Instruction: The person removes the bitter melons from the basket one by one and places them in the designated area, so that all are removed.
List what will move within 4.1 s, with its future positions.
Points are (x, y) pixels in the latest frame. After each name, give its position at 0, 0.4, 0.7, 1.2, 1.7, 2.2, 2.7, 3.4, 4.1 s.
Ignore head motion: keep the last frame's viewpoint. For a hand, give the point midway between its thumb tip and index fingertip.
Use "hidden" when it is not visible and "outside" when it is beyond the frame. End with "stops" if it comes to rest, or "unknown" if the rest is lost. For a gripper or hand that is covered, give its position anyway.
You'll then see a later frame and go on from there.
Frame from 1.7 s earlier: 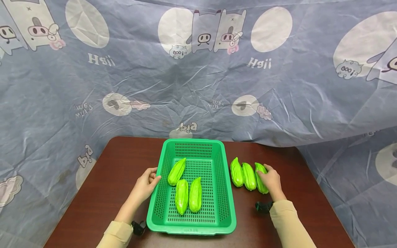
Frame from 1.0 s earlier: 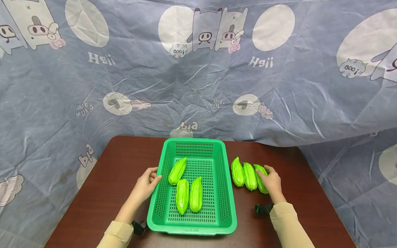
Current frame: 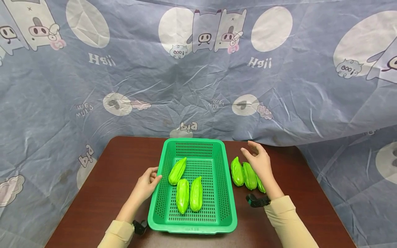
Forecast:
green bitter melon: (196, 194) (196, 194) (196, 194) (196, 194) (196, 194) (196, 194) (196, 195) (196, 196) (198, 180)
right hand: (249, 145) (236, 145) (219, 149) (207, 159) (202, 169) (202, 176) (201, 181) (198, 187) (201, 170)

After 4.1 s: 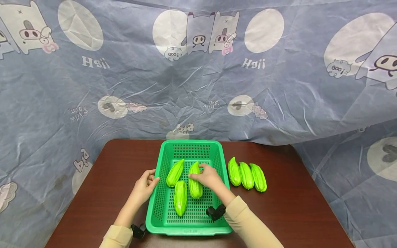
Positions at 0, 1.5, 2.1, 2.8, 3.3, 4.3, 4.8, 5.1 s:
green bitter melon: (195, 181) (239, 171) (241, 188) (240, 202) stops
right hand: (198, 171) (244, 160) (245, 177) (243, 192) (242, 194) (243, 193) (247, 184) (245, 173)

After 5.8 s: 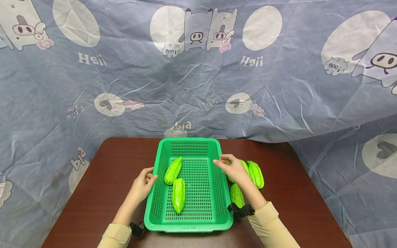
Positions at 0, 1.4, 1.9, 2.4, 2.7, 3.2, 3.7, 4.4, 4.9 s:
green bitter melon: (179, 195) (179, 195) (179, 195) (178, 196) (179, 196) (180, 197) (180, 192) (188, 178) (202, 170)
right hand: (221, 158) (185, 177) (183, 180) (181, 187) (181, 190) (182, 188) (183, 183) (192, 168) (206, 160)

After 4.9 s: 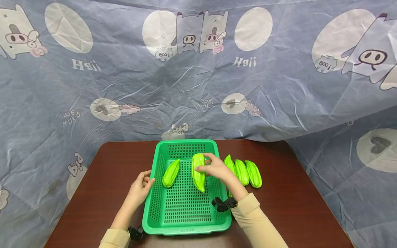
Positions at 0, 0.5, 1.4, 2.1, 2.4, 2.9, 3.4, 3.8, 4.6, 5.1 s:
green bitter melon: (198, 172) (215, 168) (239, 176) (248, 192) (249, 197) (250, 203) (250, 205) (249, 203) stops
right hand: (203, 161) (219, 157) (243, 166) (252, 181) (253, 187) (253, 193) (253, 195) (253, 194) (253, 193) (256, 182)

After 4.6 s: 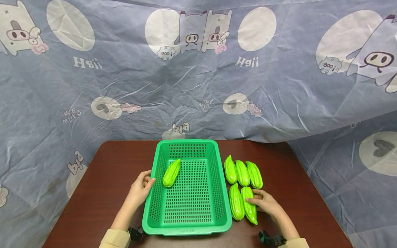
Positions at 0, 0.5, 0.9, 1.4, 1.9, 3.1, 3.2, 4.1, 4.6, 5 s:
right hand: (254, 195) (257, 183) (248, 170) (224, 162) (201, 163) (180, 169) (180, 169) (175, 173) stops

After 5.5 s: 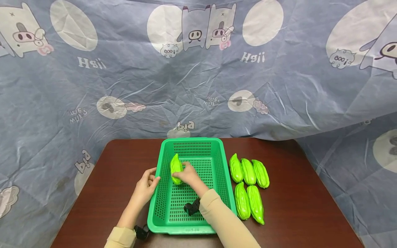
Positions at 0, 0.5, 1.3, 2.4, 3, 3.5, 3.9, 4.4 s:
green bitter melon: (176, 169) (179, 164) (194, 160) (227, 157) (248, 168) (259, 178) (267, 190) (271, 200)
right hand: (182, 169) (185, 164) (200, 159) (234, 156) (255, 167) (267, 179) (274, 190) (278, 199)

